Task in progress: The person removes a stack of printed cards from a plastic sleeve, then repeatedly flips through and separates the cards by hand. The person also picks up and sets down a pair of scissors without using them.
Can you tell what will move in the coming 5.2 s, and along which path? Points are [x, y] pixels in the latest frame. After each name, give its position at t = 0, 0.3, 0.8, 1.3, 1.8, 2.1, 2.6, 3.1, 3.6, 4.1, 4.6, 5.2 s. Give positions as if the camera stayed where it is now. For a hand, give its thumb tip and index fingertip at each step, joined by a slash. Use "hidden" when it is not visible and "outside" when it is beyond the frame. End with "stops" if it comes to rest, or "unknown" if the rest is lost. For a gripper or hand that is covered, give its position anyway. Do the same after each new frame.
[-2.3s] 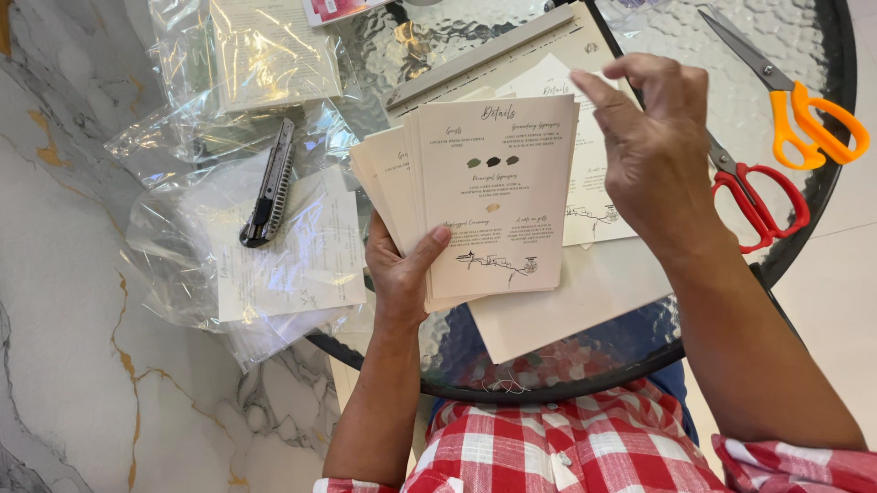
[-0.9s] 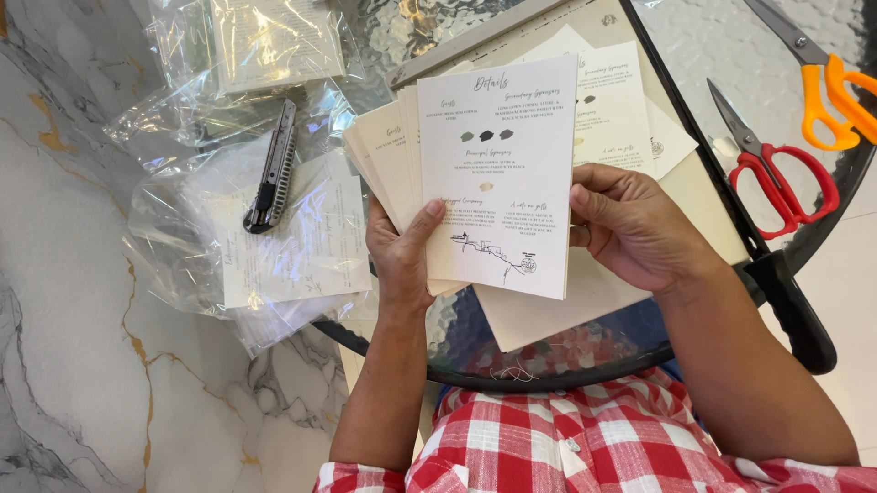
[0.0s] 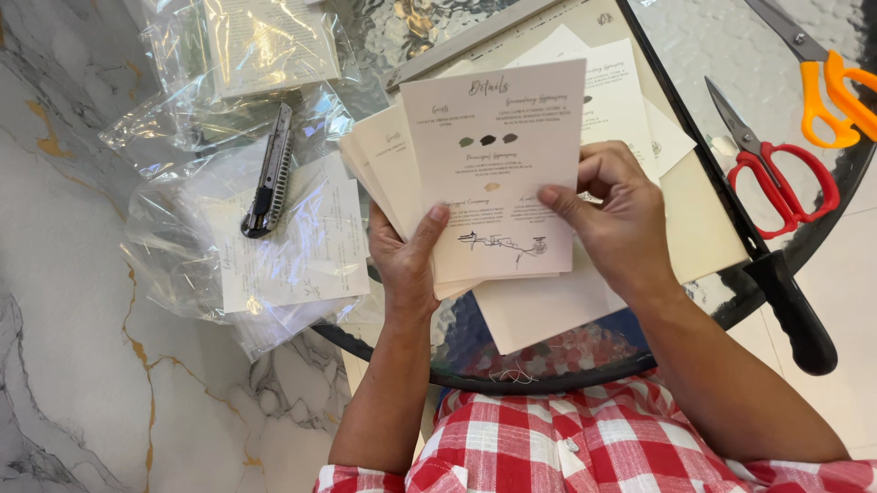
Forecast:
stack of printed cards: [452, 185] [462, 182] [454, 184] [459, 178] [444, 166] [459, 174] [479, 180] [452, 179] [439, 169] [448, 173] [467, 188] [464, 186]
Details card with color swatches: [496, 171] [505, 163] [544, 143] [605, 87] [607, 133] [599, 145] [614, 174] [614, 174] [614, 174] hidden hidden hidden
Details card with color swatches: hidden hidden hidden [472, 167] [460, 156] [476, 160] [503, 167] [534, 141] [670, 83] [595, 143] [602, 132] [602, 132]
Details card with color swatches: hidden hidden hidden hidden hidden hidden hidden hidden [464, 166] [473, 167] [503, 184] [506, 185]
left hand: [440, 199]/[403, 177] [440, 198]/[404, 174] [442, 210]/[403, 173] [440, 213]/[402, 176] [416, 214]/[378, 178] [434, 213]/[387, 172] [453, 219]/[414, 179] [441, 209]/[404, 173] [413, 206]/[370, 172] [421, 205]/[378, 171] [445, 215]/[402, 175] [446, 215]/[402, 178]
right hand: [550, 186]/[566, 186] [555, 162]/[558, 173] [604, 147]/[610, 154] [668, 114]/[672, 127] [641, 123]/[657, 149] [618, 142]/[642, 142] [599, 81]/[581, 53] [584, 152]/[597, 152] [715, 106]/[741, 122] [601, 148]/[649, 138] [583, 114]/[590, 63] [573, 114]/[588, 73]

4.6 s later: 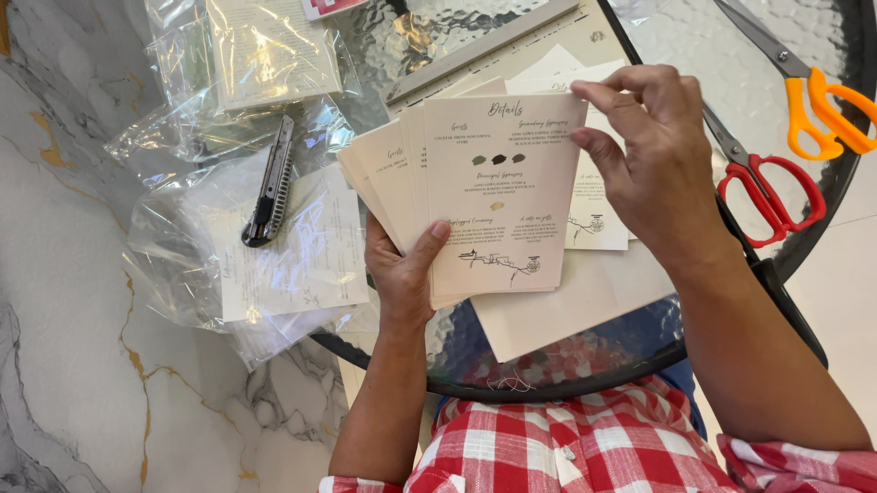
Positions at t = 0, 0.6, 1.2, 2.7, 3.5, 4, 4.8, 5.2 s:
stack of printed cards: [466, 199] [463, 196] [446, 198] [453, 184] [458, 183] [460, 182] [469, 198] [470, 191]
Details card with color swatches: [500, 194] [502, 195] [511, 202] [477, 176] [485, 175] [492, 172] [506, 173] [659, 95]
left hand: [444, 225]/[402, 186] [445, 225]/[402, 189] [444, 222]/[401, 190] [417, 210]/[384, 182] [426, 208]/[387, 174] [432, 212]/[389, 181] [439, 208]/[405, 184] [433, 214]/[402, 182]
right hand: [577, 127]/[582, 80] [567, 127]/[581, 89] [558, 175]/[614, 122] [566, 267]/[562, 226] [548, 266]/[548, 233] [570, 238]/[581, 190] [568, 209]/[574, 205] [689, 159]/[715, 177]

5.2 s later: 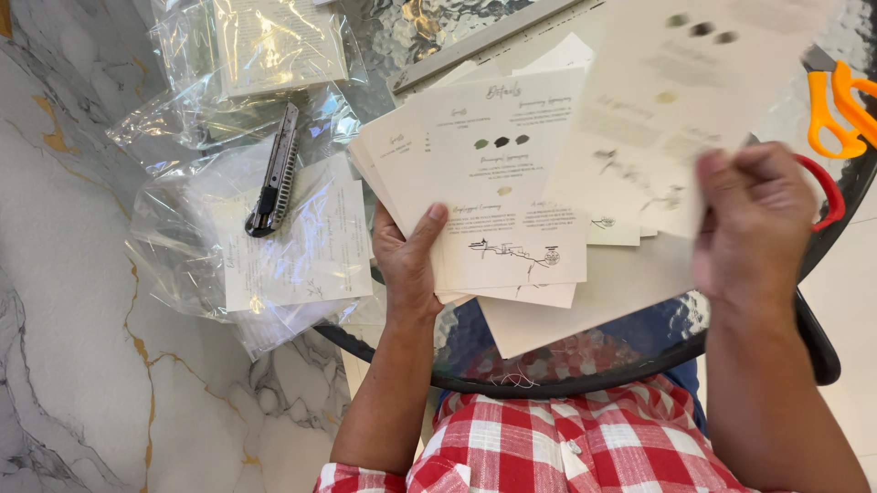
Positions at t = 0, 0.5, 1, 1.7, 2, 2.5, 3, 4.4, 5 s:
stack of printed cards: [477, 185] [461, 180] [488, 194] [493, 199] [482, 191] [451, 181] [472, 202] [393, 151] [475, 183]
Details card with color swatches: [678, 89] [618, 153] [632, 147] [632, 147] [632, 147] hidden hidden hidden hidden
Details card with color swatches: [504, 181] [479, 172] [511, 191] [531, 196] [520, 185] [717, 74] [674, 138] hidden hidden
Details card with color swatches: hidden hidden hidden hidden hidden [524, 230] [561, 296] [581, 142] [605, 155]
Entourage card with name lists: hidden hidden hidden hidden hidden [451, 153] [494, 188] [408, 152] [500, 182]
left hand: [439, 208]/[407, 174] [420, 210]/[386, 177] [446, 216]/[411, 179] [460, 216]/[424, 182] [449, 210]/[416, 179] [436, 209]/[405, 176] [446, 231]/[422, 198] [365, 201]/[320, 161] [439, 207]/[400, 171]
right hand: [705, 156]/[731, 175] [633, 186]/[667, 190] [652, 146]/[650, 127] [621, 141]/[630, 85] [564, 226]/[570, 210] [738, 123]/[788, 184] [699, 162]/[718, 191] [624, 156]/[633, 169] [610, 167]/[636, 162]

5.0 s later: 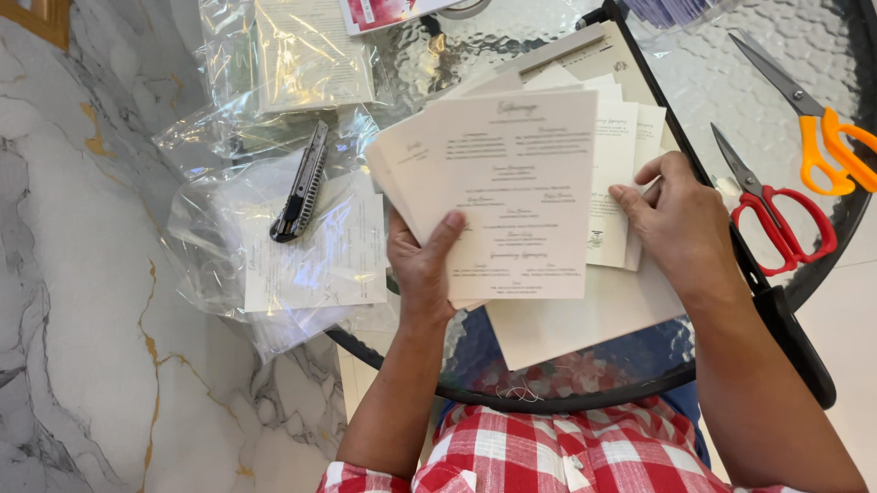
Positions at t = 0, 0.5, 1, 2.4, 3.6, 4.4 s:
stack of printed cards: [493, 196] [501, 204] [499, 204] [450, 209] [311, 220] [327, 212]
Details card with color swatches: [612, 178] [503, 189] stops
Entourage card with name lists: [517, 196] [532, 203] [539, 204] [624, 177] hidden hidden
Entourage card with name lists: hidden hidden hidden [482, 210] [350, 210] [367, 208]
left hand: [459, 216]/[424, 183] [482, 222]/[445, 191] [483, 223]/[447, 197] [438, 234]/[402, 203] [306, 249]/[256, 230] [319, 243]/[275, 226]
right hand: [617, 190]/[641, 186] [615, 183]/[615, 138] [613, 178]/[626, 146] [683, 143]/[698, 132] [405, 135]/[391, 89] [397, 182]/[422, 181]

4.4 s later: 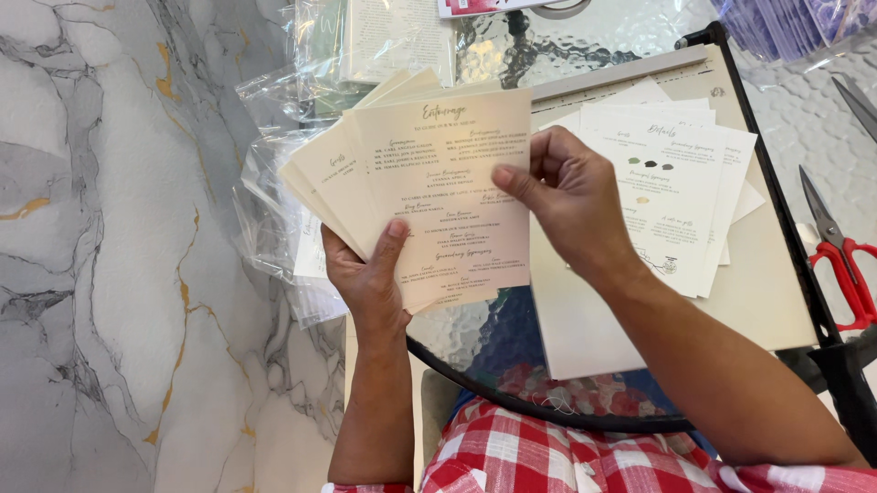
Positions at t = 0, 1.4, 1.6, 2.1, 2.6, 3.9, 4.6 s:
stack of printed cards: [411, 192] [368, 195] [380, 193] [392, 191] stops
Entourage card with name lists: [452, 194] [476, 337] stops
Entourage card with name lists: hidden [402, 195] [412, 193] [421, 193] [430, 193] [561, 151] [505, 224]
left hand: [401, 222]/[354, 197] [362, 216]/[318, 205] [372, 212]/[326, 200] [381, 211]/[337, 197] [385, 211]/[342, 199] [388, 222]/[338, 197] [407, 211]/[355, 193]
right hand: [496, 173]/[520, 177] [495, 139]/[487, 129] [489, 143]/[470, 126] [497, 149]/[485, 121] [473, 168]/[494, 153] [617, 120]/[626, 126] [547, 182]/[541, 176]

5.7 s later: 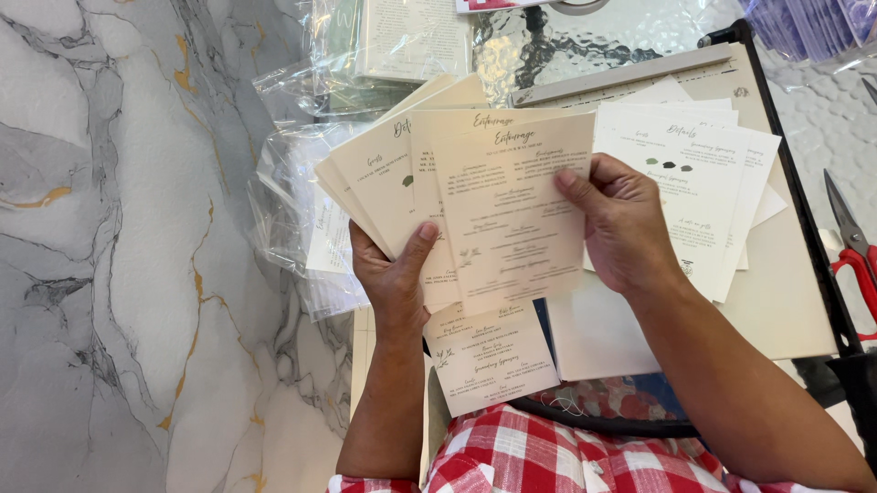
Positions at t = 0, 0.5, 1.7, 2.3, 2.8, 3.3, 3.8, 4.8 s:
stack of printed cards: [418, 192] [418, 190] [339, 339] [421, 359] [376, 355] [385, 238] [348, 264] [340, 247]
Entourage card with name lists: hidden hidden [435, 228] [435, 228] [435, 228] [435, 228] [417, 241] [429, 250]
Entourage card with name lists: [491, 349] [491, 349] [491, 349] [511, 397] [501, 361] [569, 347] [466, 241] [447, 256]
Entourage card with name lists: [518, 212] [572, 181] [522, 294] [510, 347] [527, 327] [606, 316] [499, 208] [455, 261]
left hand: [433, 216]/[382, 191] [422, 224]/[373, 192] [321, 340]/[324, 297] [400, 370]/[397, 344] [355, 368]/[350, 329] [359, 266]/[366, 227] [324, 274]/[329, 237] [321, 274]/[332, 244]
right hand: [558, 168]/[553, 165] [620, 151]/[619, 135] [560, 251]/[562, 253] [500, 300]/[507, 291] [530, 278]/[541, 270] [607, 260]/[610, 246] [517, 163]/[536, 145] [483, 248]/[485, 213]

